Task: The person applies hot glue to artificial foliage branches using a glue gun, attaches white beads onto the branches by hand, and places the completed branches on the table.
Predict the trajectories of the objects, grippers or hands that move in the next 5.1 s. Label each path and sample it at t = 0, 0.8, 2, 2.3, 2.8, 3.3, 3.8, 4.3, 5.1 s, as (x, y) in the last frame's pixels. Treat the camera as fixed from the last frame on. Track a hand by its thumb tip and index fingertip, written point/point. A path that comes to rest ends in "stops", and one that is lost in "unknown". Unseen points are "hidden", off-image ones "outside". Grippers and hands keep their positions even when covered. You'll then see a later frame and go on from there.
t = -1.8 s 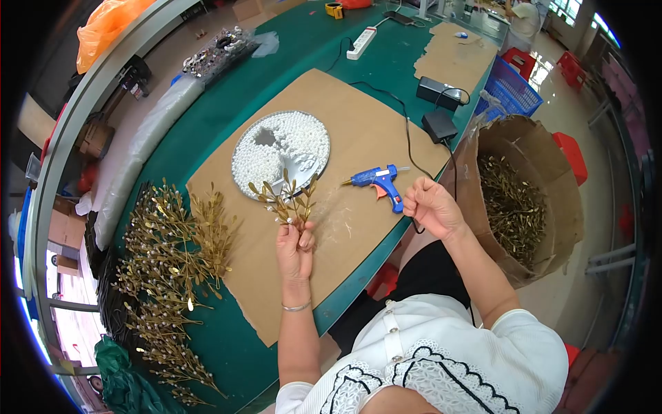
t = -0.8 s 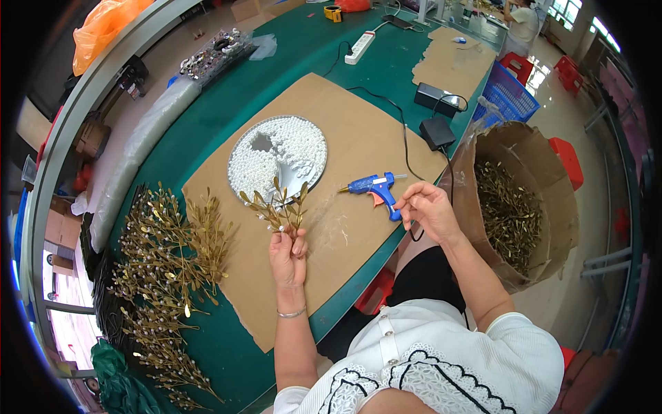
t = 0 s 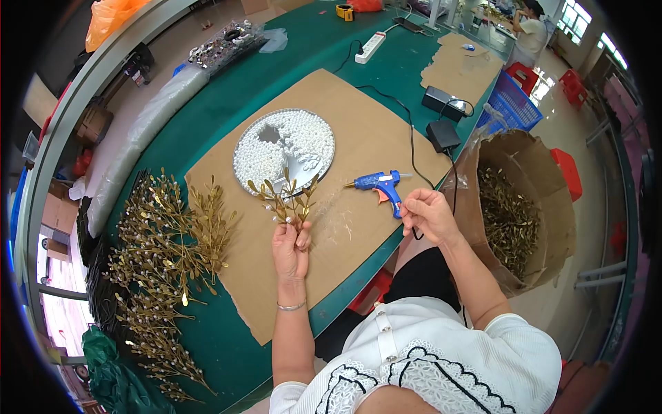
gold leafy branch: (288, 202) (289, 199) (301, 204) (296, 198) (293, 199) (310, 202) (314, 203) (315, 203) (308, 202)
blue hot glue gun: (384, 183) (384, 183) (384, 183) (381, 183) (422, 166) (377, 195) (370, 196) (361, 199) (353, 206)
left hand: (288, 225)/(293, 219) (301, 227)/(302, 218) (309, 224)/(309, 218) (302, 224)/(306, 214) (294, 224)/(302, 212) (303, 223)/(307, 213) stops
right hand: (412, 200)/(407, 203) (394, 209)/(382, 223) (385, 205)/(389, 210) (387, 203)/(397, 190) (417, 201)/(410, 178) (385, 219)/(377, 213) (386, 216)/(382, 219) (385, 215)/(385, 220) (394, 209)/(385, 213)

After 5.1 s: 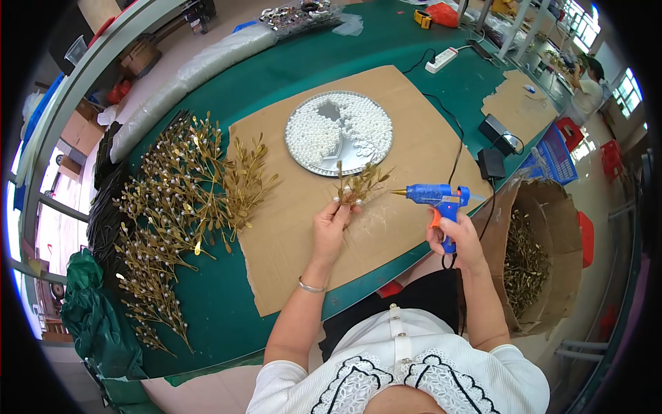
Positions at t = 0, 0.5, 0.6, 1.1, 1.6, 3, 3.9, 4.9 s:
gold leafy branch: (359, 186) (300, 178) (301, 178) (299, 179) (310, 177) (343, 182) (361, 186) (364, 184)
blue hot glue gun: (442, 198) (418, 191) (415, 193) (388, 192) stops
white bead: hidden hidden hidden hidden (359, 149) (403, 186) (386, 179) (388, 181)
left hand: (347, 205)/(354, 197) (305, 199)/(309, 190) (306, 199)/(311, 191) (305, 200)/(309, 189) (315, 200)/(319, 188) (338, 204)/(343, 193) (349, 207)/(353, 201) (348, 209)/(346, 199)
right hand: (445, 216)/(434, 219) (427, 198)/(427, 197) (430, 196)/(433, 191) (331, 155)/(329, 153) (362, 147)/(357, 145) (408, 186)/(400, 181) (388, 181)/(385, 177) (391, 183)/(388, 181)

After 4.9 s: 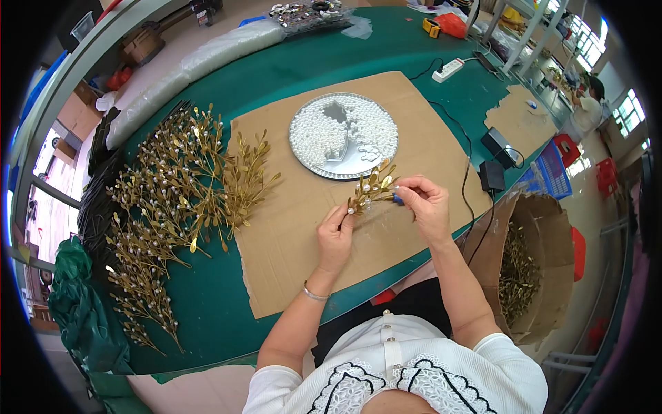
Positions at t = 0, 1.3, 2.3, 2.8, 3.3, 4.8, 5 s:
gold leafy branch: (370, 189) (371, 190) (369, 188) (340, 183) (330, 179) (336, 180) (345, 184)
blue hot glue gun: (401, 200) (401, 200) (401, 200) (401, 200) (401, 200) (426, 214) (408, 217)
left hand: (353, 214)/(351, 204) (351, 212)/(351, 208) (352, 213)/(353, 203) (337, 206)/(347, 197) (325, 202)/(334, 198) (337, 205)/(344, 197) (340, 205)/(346, 197)
right hand: (400, 190)/(396, 187) (395, 190)/(395, 191) (411, 182)/(408, 184) (367, 217)/(370, 194) (464, 217)/(455, 218) (420, 242)/(414, 232) (405, 244)/(401, 237)

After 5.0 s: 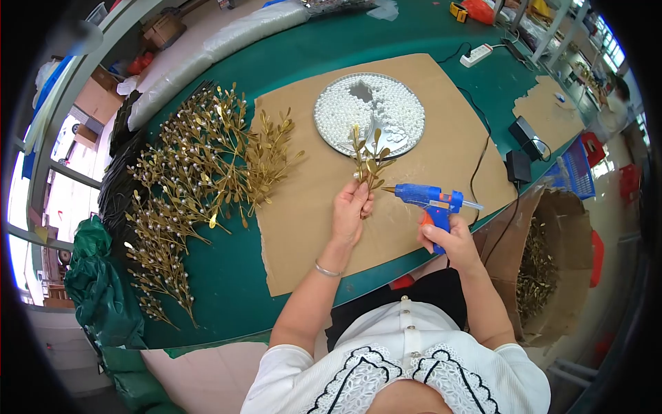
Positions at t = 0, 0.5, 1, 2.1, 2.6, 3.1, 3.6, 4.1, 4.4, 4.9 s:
gold leafy branch: (369, 164) (373, 166) (374, 167) (376, 167) (378, 168) (345, 158) (335, 155) (333, 154) (349, 158) (364, 163)
blue hot glue gun: (431, 200) (430, 194) (430, 196) (436, 196) (435, 197) (461, 176) (451, 182) stops
white bead: hidden hidden hidden hidden hidden hidden hidden hidden (392, 154) (385, 178)
left hand: (364, 185)/(370, 177) (367, 186)/(372, 176) (369, 187)/(373, 178) (370, 187)/(369, 174) (370, 186)/(370, 178) (350, 181)/(354, 180) (343, 181)/(349, 169) (341, 180)/(346, 174) (353, 183)/(357, 179) (362, 185)/(363, 174)
right hand: (427, 229)/(423, 221) (426, 223)/(421, 217) (427, 225)/(422, 219) (432, 223)/(428, 222) (430, 223)/(426, 220) (466, 192)/(457, 187) (428, 149)/(426, 148) (365, 134)/(363, 132) (394, 154)/(388, 151) (388, 181)/(386, 174)

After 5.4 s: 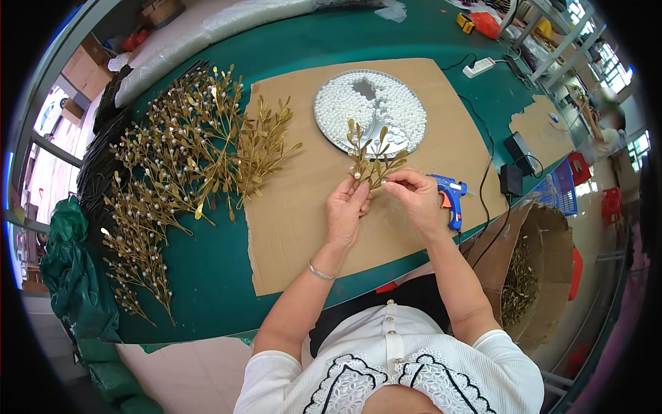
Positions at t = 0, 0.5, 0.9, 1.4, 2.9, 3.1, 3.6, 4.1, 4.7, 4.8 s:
gold leafy branch: (371, 162) (372, 163) (372, 162) (370, 162) (356, 159) (358, 161) (365, 164) (365, 164) (359, 159) (359, 158)
right hand: (387, 186)/(386, 181) (387, 189)/(387, 184) (386, 189)/(387, 186) (394, 188)/(394, 182) (382, 201)/(380, 203) (393, 201)/(391, 198) (376, 200)/(381, 195) (377, 200)/(381, 196) (450, 198)/(449, 196) (470, 201)/(469, 201)

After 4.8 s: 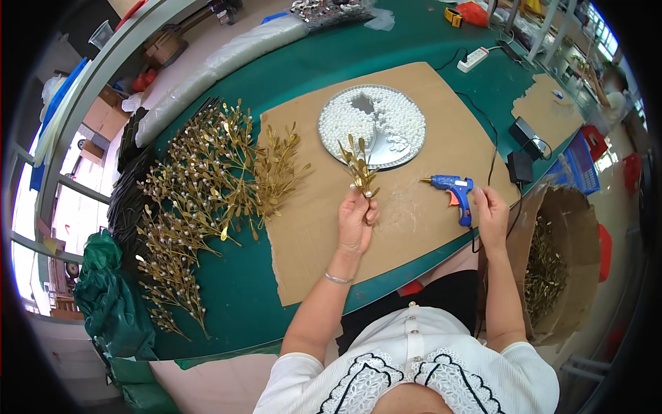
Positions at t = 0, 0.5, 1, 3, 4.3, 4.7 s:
gold leafy branch: (359, 171) (359, 170) (379, 174) (388, 179) stops
blue hot glue gun: (456, 186) (470, 177) (447, 197) (449, 191) stops
right hand: (472, 195)/(472, 195) (472, 207)/(475, 190) (449, 220)/(439, 218) (451, 214)/(442, 213) (451, 215)/(445, 218) (453, 214)/(445, 218)

